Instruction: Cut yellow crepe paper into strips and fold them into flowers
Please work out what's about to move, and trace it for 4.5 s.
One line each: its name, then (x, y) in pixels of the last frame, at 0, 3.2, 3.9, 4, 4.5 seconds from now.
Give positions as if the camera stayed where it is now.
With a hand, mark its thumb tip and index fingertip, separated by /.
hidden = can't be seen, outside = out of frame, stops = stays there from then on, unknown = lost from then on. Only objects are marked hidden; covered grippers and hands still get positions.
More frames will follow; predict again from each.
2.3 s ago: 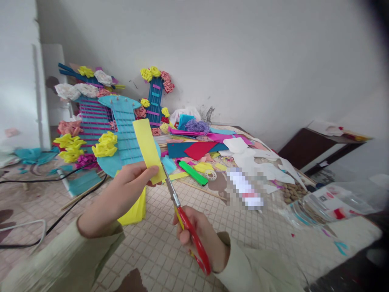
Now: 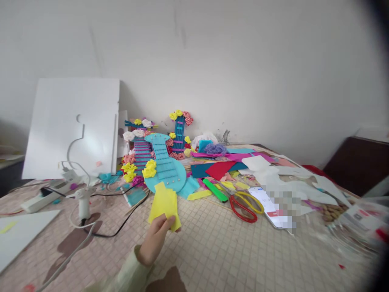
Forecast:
yellow crepe paper strip: (168, 208) (181, 220) (190, 223) (191, 228) (195, 247)
left hand: (176, 215)/(177, 228) (190, 235)/(190, 248) (195, 217)/(192, 219) (194, 214)/(191, 224) (198, 228)/(195, 236)

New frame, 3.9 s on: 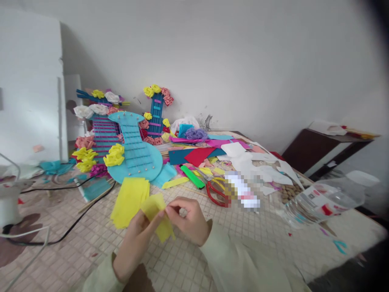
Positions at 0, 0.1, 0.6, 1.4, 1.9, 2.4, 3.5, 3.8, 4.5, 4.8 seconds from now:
yellow crepe paper strip: (159, 218) (160, 223) (163, 243) (157, 244) (159, 246) stops
left hand: (165, 212)/(162, 212) (164, 208)/(161, 218) (169, 221)/(166, 230) (167, 217)/(162, 233) (168, 220)/(165, 233) (170, 224)/(168, 232) (169, 222)/(164, 238) stops
right hand: (167, 210)/(166, 216) (169, 208)/(168, 211) (171, 210)/(171, 208) (166, 216)/(164, 211) (164, 215)/(163, 217) (164, 215)/(163, 217) (164, 215)/(163, 218) (164, 216)/(163, 218) stops

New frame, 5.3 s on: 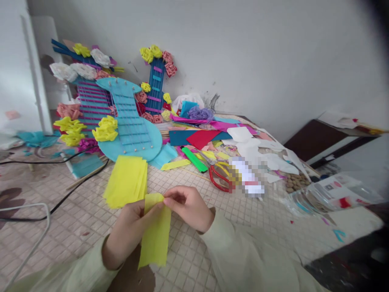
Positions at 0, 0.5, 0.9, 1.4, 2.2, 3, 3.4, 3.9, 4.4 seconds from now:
yellow crepe paper strip: (156, 230) (160, 233) (170, 229) stops
left hand: (166, 204)/(160, 220) (166, 206)/(162, 216) (160, 203)/(160, 204) (160, 204)/(163, 205) (162, 201)/(161, 205) (163, 207)/(167, 205) (164, 205)/(166, 207) (163, 202)/(165, 207) (164, 205)/(168, 200)
right hand: (165, 202)/(162, 199) (164, 201)/(162, 203) (170, 199)/(168, 203) (172, 202)/(171, 205) stops

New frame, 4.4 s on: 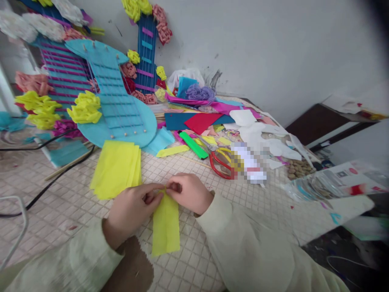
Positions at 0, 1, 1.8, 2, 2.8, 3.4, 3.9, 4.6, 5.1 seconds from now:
left hand: (161, 194)/(165, 189) (158, 195)/(163, 188) (159, 196)/(164, 188) (159, 196)/(163, 188) (158, 195)/(165, 187) (154, 206)/(161, 200) (154, 208)/(159, 200) (154, 209)/(162, 198) (155, 209)/(159, 203)
right hand: (170, 191)/(167, 192) (169, 191)/(167, 192) (164, 192)/(167, 192) (165, 192)/(167, 192) (165, 192)/(168, 192) (163, 192)/(168, 192) (164, 192)/(168, 192) (163, 187)/(169, 189) (163, 187)/(169, 189)

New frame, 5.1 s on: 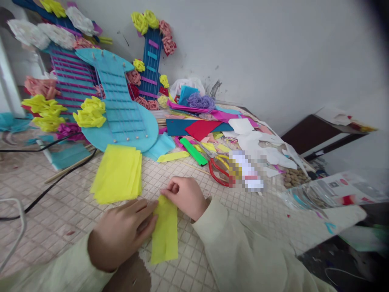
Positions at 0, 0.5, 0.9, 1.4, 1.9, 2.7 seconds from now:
left hand: (154, 214)/(159, 209) (153, 210)/(157, 208) (154, 210)/(158, 196) (156, 215)/(164, 205) (157, 217)/(169, 205) (155, 217)/(167, 209)
right hand: (163, 193)/(169, 195) (163, 194)/(163, 191) (167, 195)/(162, 194) (170, 199)/(166, 197) (170, 198)/(164, 199) (165, 193)/(167, 192)

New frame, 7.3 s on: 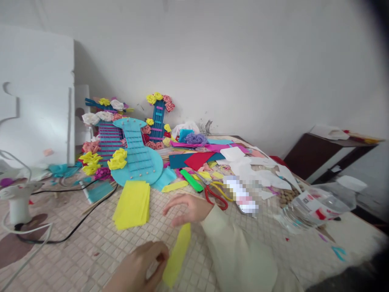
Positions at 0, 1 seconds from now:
yellow crepe paper strip: (177, 255) (167, 232)
left hand: (164, 257)/(169, 266) (169, 213)/(168, 220)
right hand: (173, 220)/(166, 211) (171, 206)/(172, 206)

